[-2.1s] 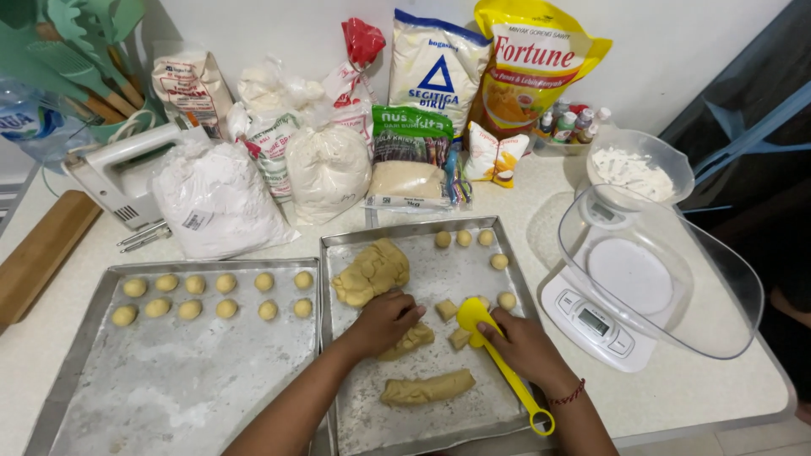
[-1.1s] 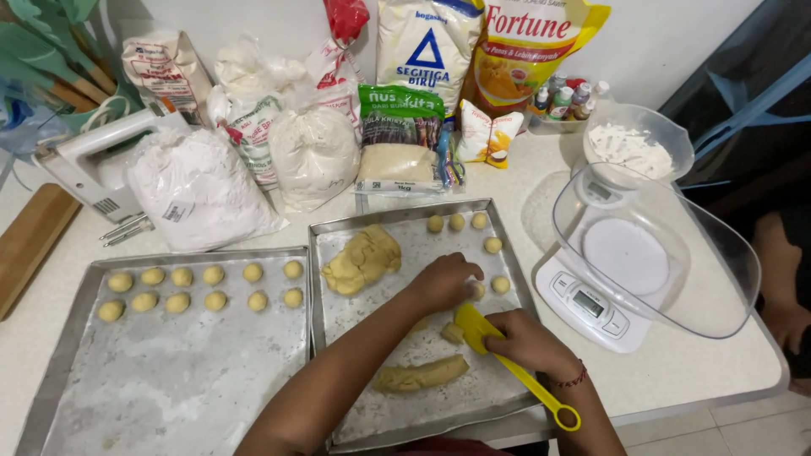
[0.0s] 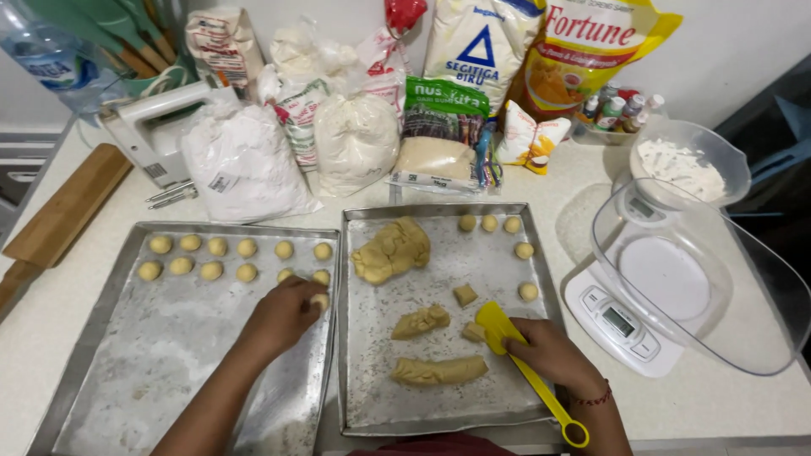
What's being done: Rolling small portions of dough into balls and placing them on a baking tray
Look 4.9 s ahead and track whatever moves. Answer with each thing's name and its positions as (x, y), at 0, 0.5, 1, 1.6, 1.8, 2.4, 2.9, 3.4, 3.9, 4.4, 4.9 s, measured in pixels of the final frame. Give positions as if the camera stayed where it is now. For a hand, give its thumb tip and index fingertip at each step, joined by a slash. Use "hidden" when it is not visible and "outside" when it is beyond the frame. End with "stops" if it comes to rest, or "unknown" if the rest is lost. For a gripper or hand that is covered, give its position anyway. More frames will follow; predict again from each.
small dough ball: (527, 291) (527, 291) (487, 274) (278, 298) (281, 301) (282, 309) stops
small dough ball: (468, 223) (468, 223) (468, 223) (468, 223) (468, 223) (468, 223) (444, 230) (247, 302) stops
left hand: (319, 305)/(328, 291) (495, 285)/(499, 273) (490, 287)/(501, 272) (281, 308)/(275, 297) (283, 311)/(273, 298) (465, 248)/(463, 230) (444, 240)/(453, 225) (247, 311)/(244, 293) (259, 300)/(247, 278) (429, 268)/(412, 260) (500, 255)/(499, 244)

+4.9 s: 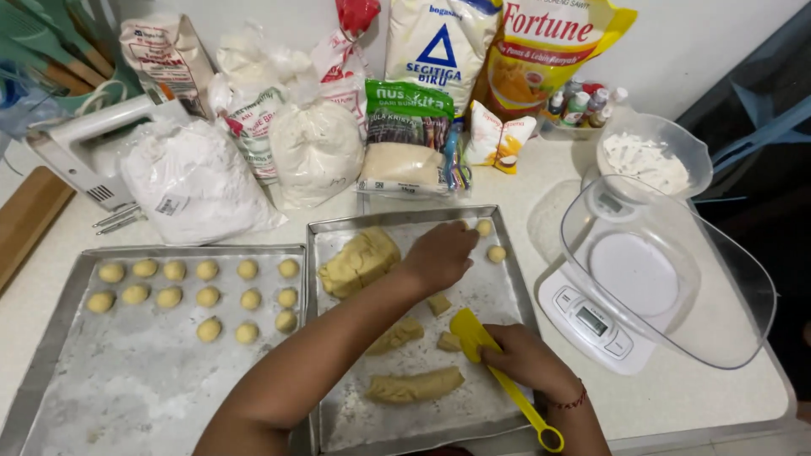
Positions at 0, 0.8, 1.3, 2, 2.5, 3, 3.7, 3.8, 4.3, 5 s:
yellow plastic spatula: (501, 375) (501, 375) (500, 371) (502, 374) (501, 374) (501, 373) (501, 373) (501, 374) (497, 369) (492, 359)
small dough ball: (495, 253) (270, 257) (166, 328) stops
small dough ball: (458, 229) (458, 229) (458, 229) (361, 239) (263, 250) (122, 330) (129, 320) (131, 322) stops
small dough ball: (483, 228) (483, 228) (483, 228) (483, 228) (483, 228) (483, 228) (483, 228) (483, 228) (483, 228) (263, 297)
left hand: (470, 262)/(468, 249) (277, 273)/(270, 259) (165, 335)/(165, 320) (458, 236)/(471, 227) (273, 265)/(267, 232) (122, 340)/(113, 312) (123, 324)/(120, 312) (124, 327)/(120, 311) (432, 260)/(434, 240) (415, 263)/(442, 226)
right hand: (485, 352)/(486, 358) (483, 351)/(490, 360) (478, 346)/(487, 359) (484, 350)/(484, 355) (482, 349)/(489, 358) (478, 345)/(481, 355) (480, 348)/(488, 360) (481, 348)/(488, 358) (478, 341)/(488, 352) (473, 326)/(482, 326)

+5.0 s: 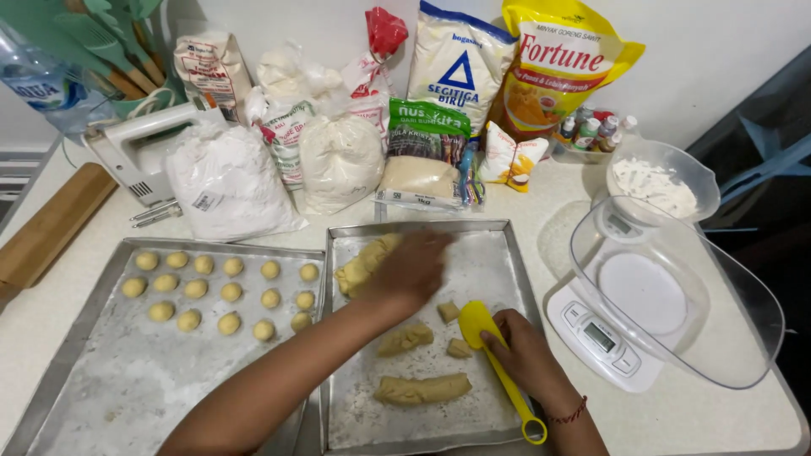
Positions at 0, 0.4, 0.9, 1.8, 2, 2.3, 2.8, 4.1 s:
yellow plastic spatula: (499, 367) (500, 360) (500, 360) (502, 361) (502, 361) (513, 352) stops
small dough ball: (284, 293) (134, 331) (143, 331) (143, 331) (143, 331) (143, 331) (143, 331) (126, 309)
short piece of dough log: (405, 338) (405, 338) (405, 338) (415, 338) (418, 338) (415, 301) (400, 318) (400, 318)
left hand: (430, 268)/(457, 234) (138, 339)/(129, 320) (113, 338)/(114, 307) (449, 333)/(443, 305) (424, 360)/(423, 322) (420, 316)/(419, 290) (274, 309)/(278, 293) (128, 317)/(114, 304)

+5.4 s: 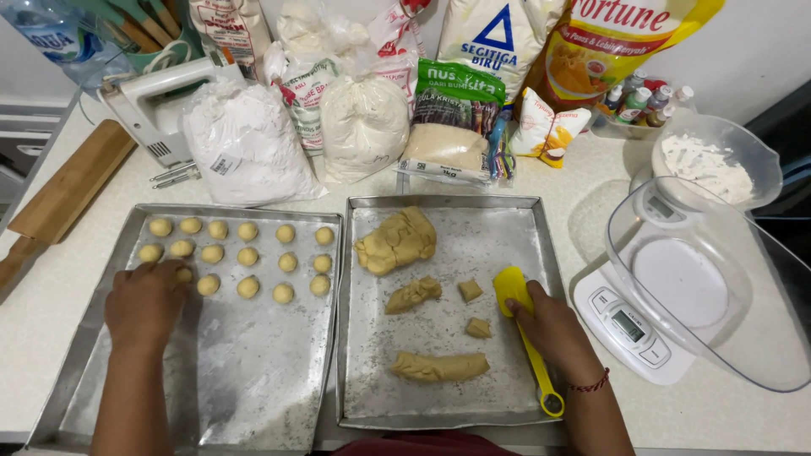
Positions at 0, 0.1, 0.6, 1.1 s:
left hand: (177, 283)/(183, 265) (182, 289)/(182, 274) (199, 290)/(215, 280) (376, 297)/(378, 264)

